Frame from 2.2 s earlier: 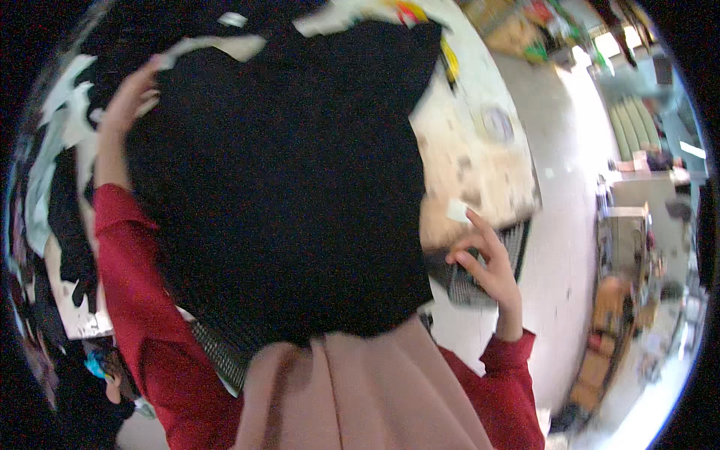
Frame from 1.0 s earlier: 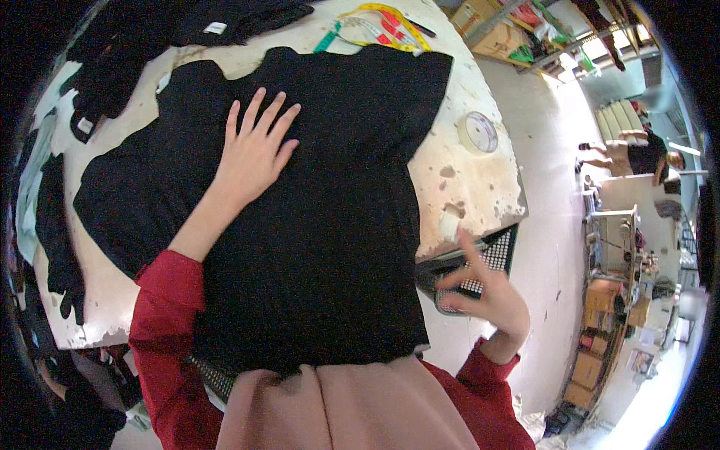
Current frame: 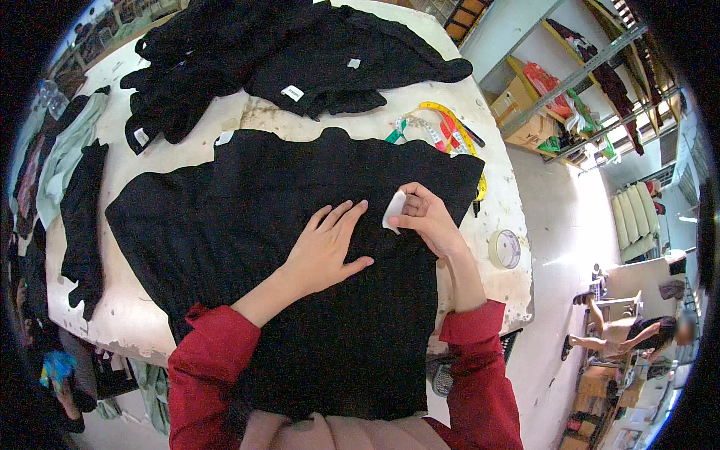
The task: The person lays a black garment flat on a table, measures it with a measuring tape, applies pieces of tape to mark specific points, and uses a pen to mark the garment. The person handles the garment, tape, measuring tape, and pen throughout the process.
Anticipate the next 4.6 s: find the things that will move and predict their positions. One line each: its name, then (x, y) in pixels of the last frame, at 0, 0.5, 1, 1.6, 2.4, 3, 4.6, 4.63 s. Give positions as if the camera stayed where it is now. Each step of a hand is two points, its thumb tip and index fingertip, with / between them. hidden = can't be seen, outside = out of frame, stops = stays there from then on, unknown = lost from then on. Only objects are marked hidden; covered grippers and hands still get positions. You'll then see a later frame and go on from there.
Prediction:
black garment: (304, 259) (304, 259) (304, 259) (306, 258) (309, 266) (306, 269) (285, 250) (285, 250)
strip of masking tape: (394, 210) (378, 214) (376, 214) (387, 215) (366, 228) (366, 239) (342, 226) (342, 226)
black pen: hidden hidden hidden hidden (503, 244) (491, 231) (398, 215) (404, 206)
left hand: (370, 258)/(364, 205) (367, 260)/(370, 224) (365, 261)/(373, 234) (357, 265)/(368, 234) (361, 238)/(370, 205) (368, 256)/(374, 209) (367, 302)/(359, 252) (367, 301)/(360, 251)
right hand: (391, 218)/(397, 193) (376, 213)/(389, 196) (376, 141)/(405, 105) (395, 140)/(399, 124) (483, 230)/(484, 233) (483, 244)/(488, 232) (350, 219)/(369, 227) (350, 219)/(370, 227)

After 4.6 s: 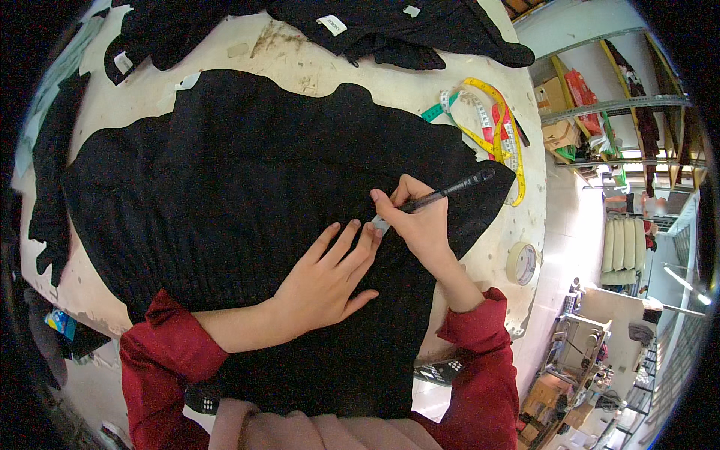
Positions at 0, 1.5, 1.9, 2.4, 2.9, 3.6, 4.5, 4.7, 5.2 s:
black pen: (439, 195) (438, 197) (440, 196) (438, 195) (446, 188) (452, 188) (450, 187) (454, 179) (458, 183)
left hand: (373, 293)/(375, 235) (372, 287)/(373, 230) (372, 286)/(372, 232) (372, 285)/(373, 233) (373, 287)/(383, 219) unknown
right hand: (372, 195)/(393, 209) (378, 195)/(392, 207) (381, 193)/(395, 206) (383, 191)/(400, 204) (389, 184)/(404, 199) (397, 181)/(408, 199) (396, 180)/(411, 196) (398, 175)/(412, 193) (403, 174)/(413, 194)

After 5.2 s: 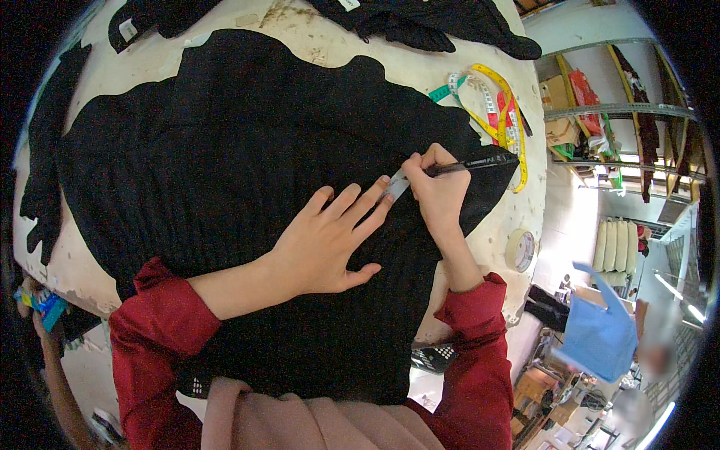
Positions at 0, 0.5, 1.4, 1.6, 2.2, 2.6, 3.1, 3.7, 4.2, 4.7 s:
black pen: (462, 165) (460, 162) (463, 159) (466, 159) (447, 182) (451, 180) (449, 178) (447, 177) (442, 175) (451, 171)
right hand: (408, 154)/(417, 174) (408, 154)/(419, 173) (412, 151)/(423, 170) (415, 147)/(425, 169) (384, 177)/(400, 190) (390, 174)/(403, 189) (391, 172)/(404, 189) (393, 172)/(405, 186) (397, 168)/(411, 186) (396, 167)/(411, 181)

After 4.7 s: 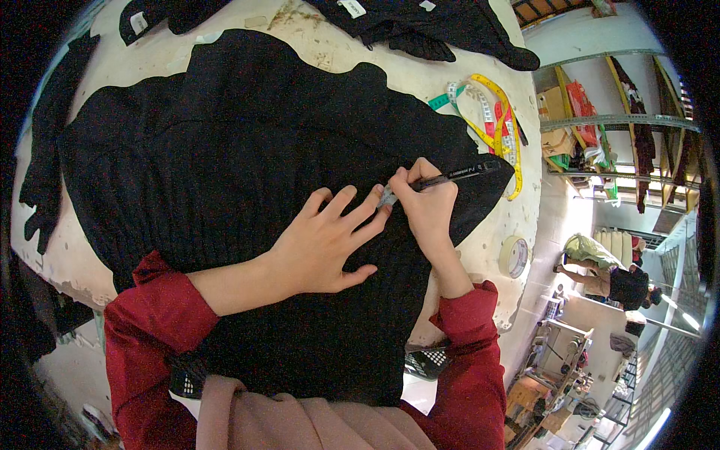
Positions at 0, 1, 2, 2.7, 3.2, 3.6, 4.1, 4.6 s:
black pen: (448, 177) (434, 185) (446, 188) stops
right hand: (394, 171)/(408, 186) (378, 178)/(392, 194) (388, 182)/(402, 198) (390, 182)/(403, 197) (390, 180)/(404, 197) (397, 177)/(410, 197) stops

